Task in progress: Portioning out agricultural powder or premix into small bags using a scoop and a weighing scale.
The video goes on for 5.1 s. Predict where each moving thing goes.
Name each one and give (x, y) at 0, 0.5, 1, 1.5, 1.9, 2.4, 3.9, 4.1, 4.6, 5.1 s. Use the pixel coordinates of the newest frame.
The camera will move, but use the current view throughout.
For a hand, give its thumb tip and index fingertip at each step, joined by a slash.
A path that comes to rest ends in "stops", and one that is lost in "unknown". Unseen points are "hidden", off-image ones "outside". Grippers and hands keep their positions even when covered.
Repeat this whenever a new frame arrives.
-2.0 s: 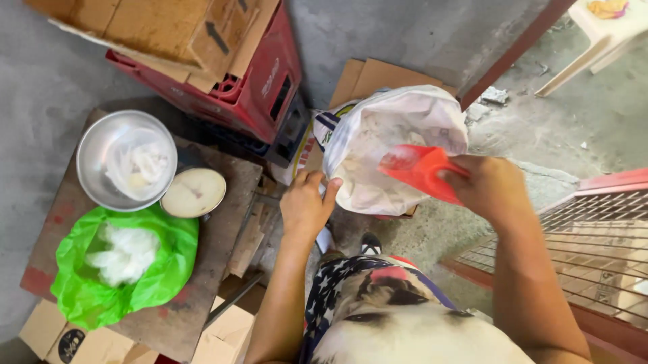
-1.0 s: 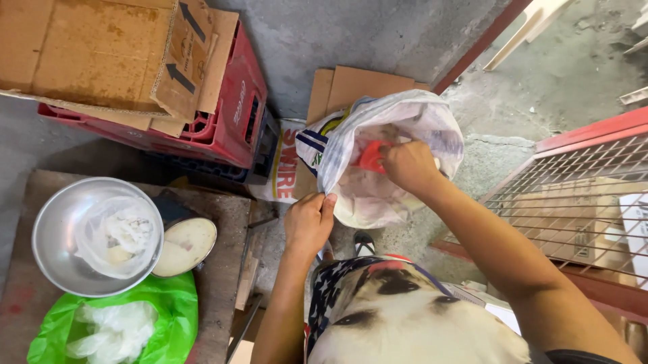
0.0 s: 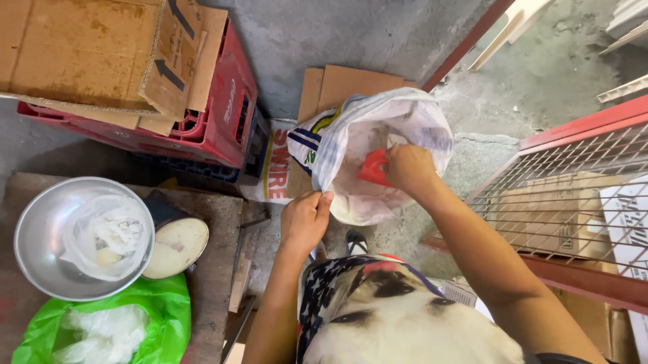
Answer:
red plastic scoop: (375, 168) (382, 172) (375, 156) (377, 179) (357, 174) (382, 177) (157, 256) (122, 253) (79, 248) (161, 241)
left hand: (330, 194)/(322, 205) (332, 195)/(325, 206) (328, 196)/(321, 208) (329, 200)/(321, 210) (331, 201)/(322, 213) (339, 200)/(329, 211) (114, 259)/(103, 246) (97, 257)/(84, 239) (77, 265)/(58, 242) (50, 310)/(21, 300)
right hand: (382, 168)/(391, 165) (385, 170)/(397, 167) (388, 164)/(394, 162) (384, 181)/(393, 177) (365, 179)/(374, 175) (400, 185)/(405, 171) (190, 257)/(181, 229) (154, 255)/(134, 233) (116, 244)/(88, 234) (197, 247)/(192, 233)

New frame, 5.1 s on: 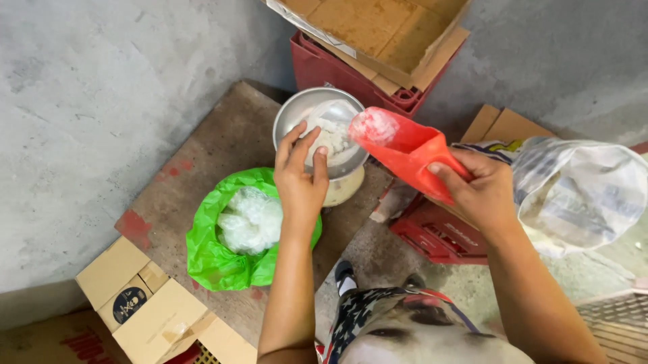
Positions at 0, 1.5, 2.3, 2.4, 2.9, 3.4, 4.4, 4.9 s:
red plastic scoop: (407, 150) (545, 234) (524, 206) (523, 208) (529, 215) (536, 212) (527, 209) (567, 221)
left hand: (320, 149)/(316, 130) (515, 226)/(495, 228) (518, 223)/(497, 228) (517, 224)/(496, 228) (515, 222)/(495, 227) (515, 222)/(495, 226) (511, 222)/(492, 224) (519, 221)/(497, 227)
right hand: (436, 167)/(436, 155) (553, 235)/(558, 231) (533, 216)/(539, 219) (534, 217)/(542, 221) (539, 224)/(547, 227) (544, 217)/(556, 222) (534, 214)/(542, 215) (584, 235)/(592, 230)

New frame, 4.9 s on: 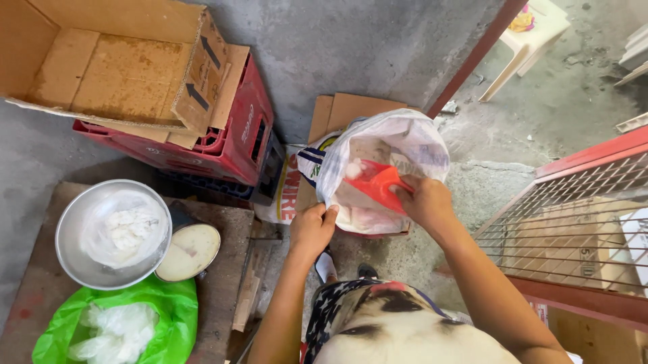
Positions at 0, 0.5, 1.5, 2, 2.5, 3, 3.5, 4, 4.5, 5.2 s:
red plastic scoop: (378, 183) (406, 234) (132, 234) (116, 234) (221, 243) (417, 213) (403, 197) (368, 179) stops
left hand: (336, 206)/(326, 218) (335, 252)/(328, 257) (128, 263)/(106, 252) (116, 263)/(89, 252) (205, 291)/(188, 275) (330, 264)/(318, 246) (343, 216)/(323, 205) (323, 206)/(316, 213) stops
right hand: (393, 190)/(400, 180) (433, 243)/(434, 224) (144, 238)/(148, 223) (140, 238)/(141, 218) (247, 247)/(247, 232) (447, 225)/(449, 213) (407, 196)/(417, 190) (378, 183)/(390, 182) stops

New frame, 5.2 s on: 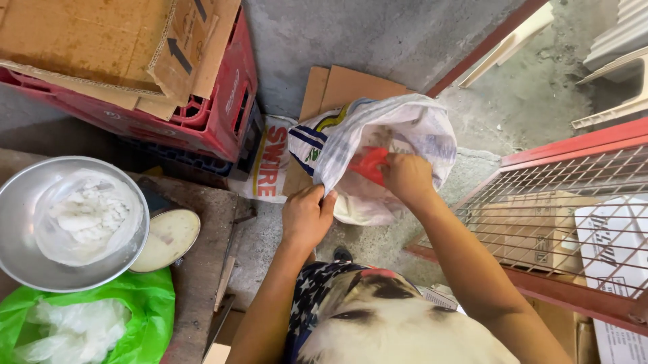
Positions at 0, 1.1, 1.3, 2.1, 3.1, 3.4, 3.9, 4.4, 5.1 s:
red plastic scoop: (370, 164) (363, 166) (371, 168) (423, 236) (75, 221) (56, 224) (227, 215) (471, 193) (370, 159)
left hand: (334, 193)/(323, 199) (338, 195)/(325, 202) (340, 197)/(324, 206) (356, 289)/(340, 300) (85, 252)/(53, 240) (72, 268)/(38, 255) (212, 283)/(194, 261) (345, 244)/(335, 226) (342, 192)/(329, 197)
right hand: (379, 168)/(389, 166) (371, 170)/(378, 165) (383, 174)/(389, 165) (456, 246)/(459, 225) (112, 233)/(107, 222) (85, 239)/(82, 213) (261, 225)/(266, 207) (499, 209)/(506, 194) (378, 157)/(389, 154)

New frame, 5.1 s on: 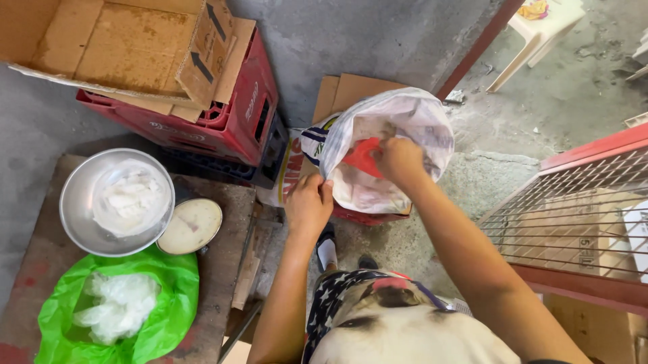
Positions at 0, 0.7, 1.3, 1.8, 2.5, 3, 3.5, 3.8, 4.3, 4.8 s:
red plastic scoop: (364, 157) (369, 149) (375, 158) (358, 158) (390, 174) (344, 220) (156, 210) (131, 186) (155, 204) (359, 172)
left hand: (330, 181)/(320, 186) (319, 178)/(314, 183) (316, 176)/(310, 181) (318, 178)/(312, 183) (319, 187)/(312, 193) (282, 257)/(278, 263) (141, 248)/(124, 242) (136, 222)/(112, 209) (136, 243)/(108, 228) (299, 223)/(287, 203)
right hand: (372, 154)/(383, 152) (373, 154)/(382, 154) (381, 159)/(392, 158) (363, 161)/(373, 160) (412, 186)/(417, 172) (371, 227)/(371, 210) (181, 215)/(177, 195) (157, 193)/(144, 179) (175, 206)/(177, 190) (382, 184)/(389, 175)

